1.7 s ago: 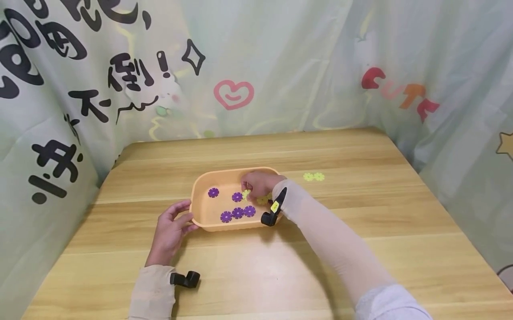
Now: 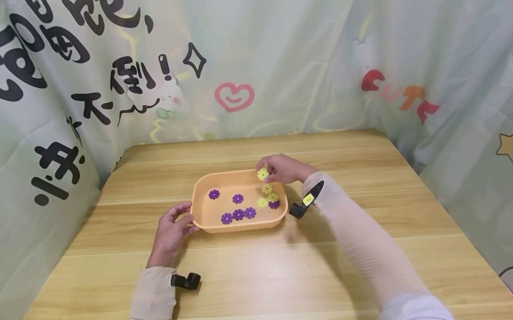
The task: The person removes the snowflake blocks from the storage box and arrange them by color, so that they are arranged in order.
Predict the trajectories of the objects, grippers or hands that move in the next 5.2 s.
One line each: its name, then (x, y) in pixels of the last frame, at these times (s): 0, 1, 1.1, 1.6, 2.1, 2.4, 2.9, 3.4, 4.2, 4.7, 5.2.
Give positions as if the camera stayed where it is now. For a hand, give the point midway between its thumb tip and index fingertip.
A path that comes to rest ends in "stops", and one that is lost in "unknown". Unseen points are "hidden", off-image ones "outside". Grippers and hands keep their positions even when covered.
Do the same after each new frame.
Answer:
yellow snowflake block: (263, 174) (296, 167) (299, 166) (312, 169) (325, 172) (329, 174) (330, 176) stops
right hand: (264, 177) (300, 167) (302, 167) (317, 169) (329, 173) (333, 175) (335, 177) (335, 179) (328, 173) (317, 168) (301, 167)

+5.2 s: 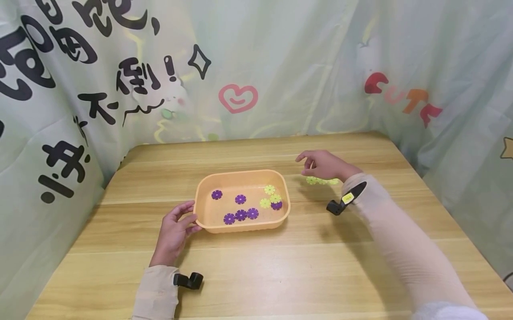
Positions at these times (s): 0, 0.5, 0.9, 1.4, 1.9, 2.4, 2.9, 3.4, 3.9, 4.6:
yellow snowflake block: (265, 204) (265, 204) (265, 204) (265, 204) (258, 204) (250, 201) (248, 200) (249, 201) (250, 200) (251, 191)
right hand: (304, 168) (285, 172) (270, 180) (256, 192) (253, 199) (246, 195) (252, 200) (253, 202) (255, 203) (252, 194)

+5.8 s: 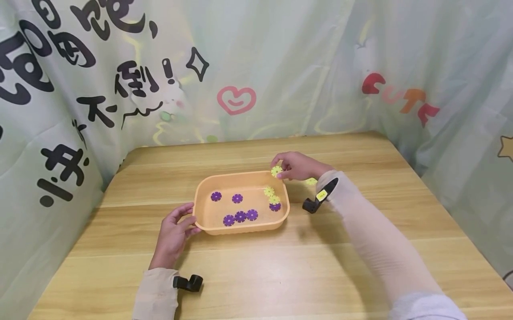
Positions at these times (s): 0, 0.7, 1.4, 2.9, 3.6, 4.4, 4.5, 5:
yellow snowflake block: (277, 172) (302, 169) (326, 172) (343, 178) (341, 180) hidden hidden hidden
right hand: (278, 173) (306, 171) (330, 174) (348, 179) (348, 180) (328, 172) (324, 171) (302, 168)

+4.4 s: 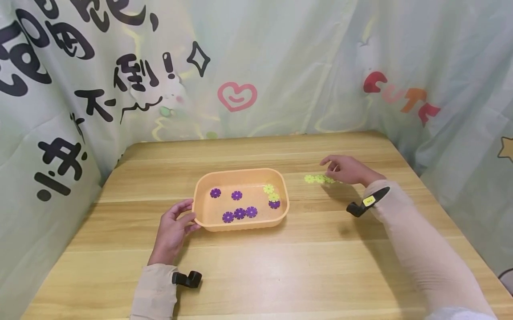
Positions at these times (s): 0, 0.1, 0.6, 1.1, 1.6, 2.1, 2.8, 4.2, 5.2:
yellow snowflake block: (269, 188) (269, 188) (269, 188) (269, 188) (269, 188) (258, 192) (243, 198) (242, 197) (244, 200)
right hand: (328, 170) (325, 169) (302, 166) (276, 169) (259, 180) (255, 190) (239, 192) (247, 198) (250, 203)

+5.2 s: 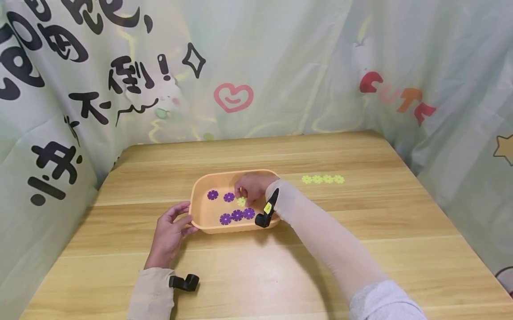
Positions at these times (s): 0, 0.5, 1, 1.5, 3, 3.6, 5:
yellow snowflake block: (241, 202) (242, 199) (245, 191) (248, 185) (292, 165) (313, 170) (347, 176)
right hand: (247, 204) (247, 200) (249, 194) (251, 187) (295, 167) (317, 172) (351, 177)

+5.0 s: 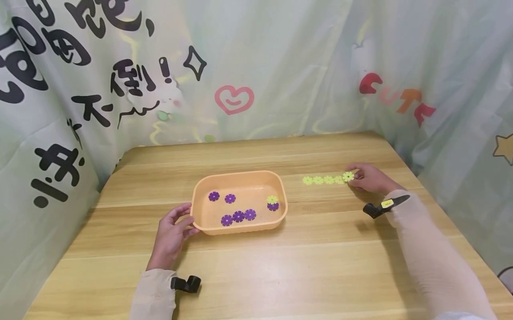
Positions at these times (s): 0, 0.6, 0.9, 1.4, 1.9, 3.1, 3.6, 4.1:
right hand: (352, 178) (353, 179) (353, 180) (353, 181) (349, 177) (299, 174) (270, 184) (258, 193)

